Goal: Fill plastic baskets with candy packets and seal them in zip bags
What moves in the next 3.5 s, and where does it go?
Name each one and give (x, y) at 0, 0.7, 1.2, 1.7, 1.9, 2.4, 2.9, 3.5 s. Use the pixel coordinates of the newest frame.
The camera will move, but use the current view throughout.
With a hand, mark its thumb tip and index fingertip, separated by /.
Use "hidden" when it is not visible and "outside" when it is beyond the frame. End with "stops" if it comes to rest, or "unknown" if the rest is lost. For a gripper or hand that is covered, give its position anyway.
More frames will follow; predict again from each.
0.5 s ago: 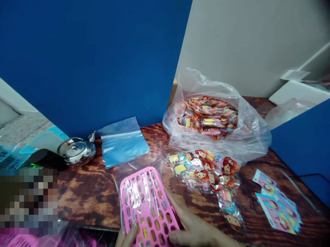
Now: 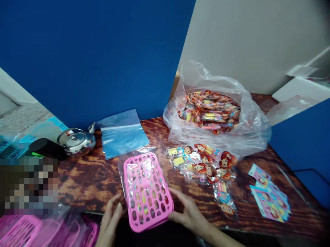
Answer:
pink basket of candy in clear bag: (147, 190) (147, 182) (141, 173) (144, 172) (144, 175) (139, 169) (142, 165) (145, 166)
left hand: (121, 203)/(124, 196) (137, 189)/(134, 177) (126, 187)/(126, 176) (128, 186)/(126, 173) (127, 189)/(123, 174) (119, 189)/(118, 181) (131, 188)/(125, 177) (129, 193)/(131, 193)
right hand: (169, 219)/(166, 185) (163, 217)/(166, 165) (151, 195)/(156, 168) (161, 196)/(165, 155) (161, 204)/(159, 156) (152, 199)/(160, 155) (155, 180)/(155, 164) (156, 184)/(163, 163)

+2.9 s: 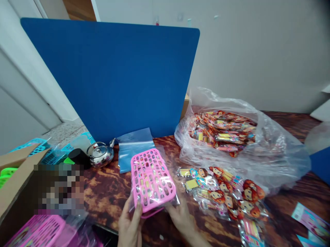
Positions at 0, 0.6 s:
left hand: (141, 201)/(136, 190) (138, 208)/(140, 209)
right hand: (164, 199)/(165, 182) (165, 204)/(173, 182)

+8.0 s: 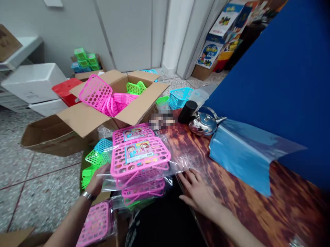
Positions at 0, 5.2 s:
pink basket of candy in clear bag: (140, 158) (123, 137)

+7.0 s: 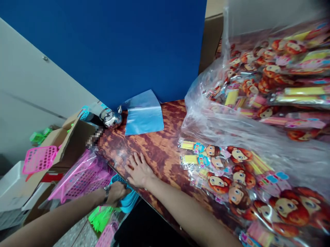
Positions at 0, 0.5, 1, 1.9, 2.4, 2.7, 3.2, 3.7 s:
large stack of blue baskets: (124, 194) (103, 201) (46, 221) (128, 173) (127, 173) (124, 174) (123, 175) (122, 178)
right hand: (127, 179)/(126, 165) (128, 181)/(126, 168) (120, 172)/(117, 160) (143, 167)/(148, 146) (140, 168)/(146, 147) (138, 168)/(144, 147) (126, 167)/(130, 149) (121, 174)/(123, 149)

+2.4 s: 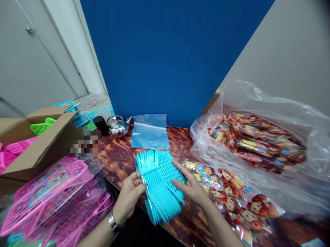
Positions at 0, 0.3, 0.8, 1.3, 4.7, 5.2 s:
large stack of blue baskets: (160, 185) (159, 186) (158, 186) (158, 189) outside outside
left hand: (150, 186)/(147, 181) (150, 180)/(149, 175) (149, 181)/(148, 173) (154, 183)/(152, 177) outside outside
right hand: (174, 180)/(173, 161) (173, 180)/(171, 161) (159, 179)/(160, 161) (154, 185)/(151, 161) unknown

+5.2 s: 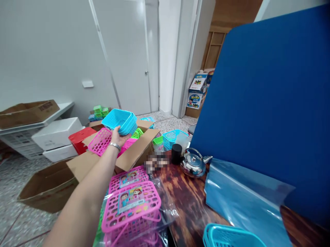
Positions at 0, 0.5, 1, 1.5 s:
large stack of blue baskets: (120, 122) (128, 134) stops
small stack of blue baskets: (233, 239) (233, 239) outside hidden
left hand: (121, 125)/(124, 126) (161, 169)/(160, 159) outside outside

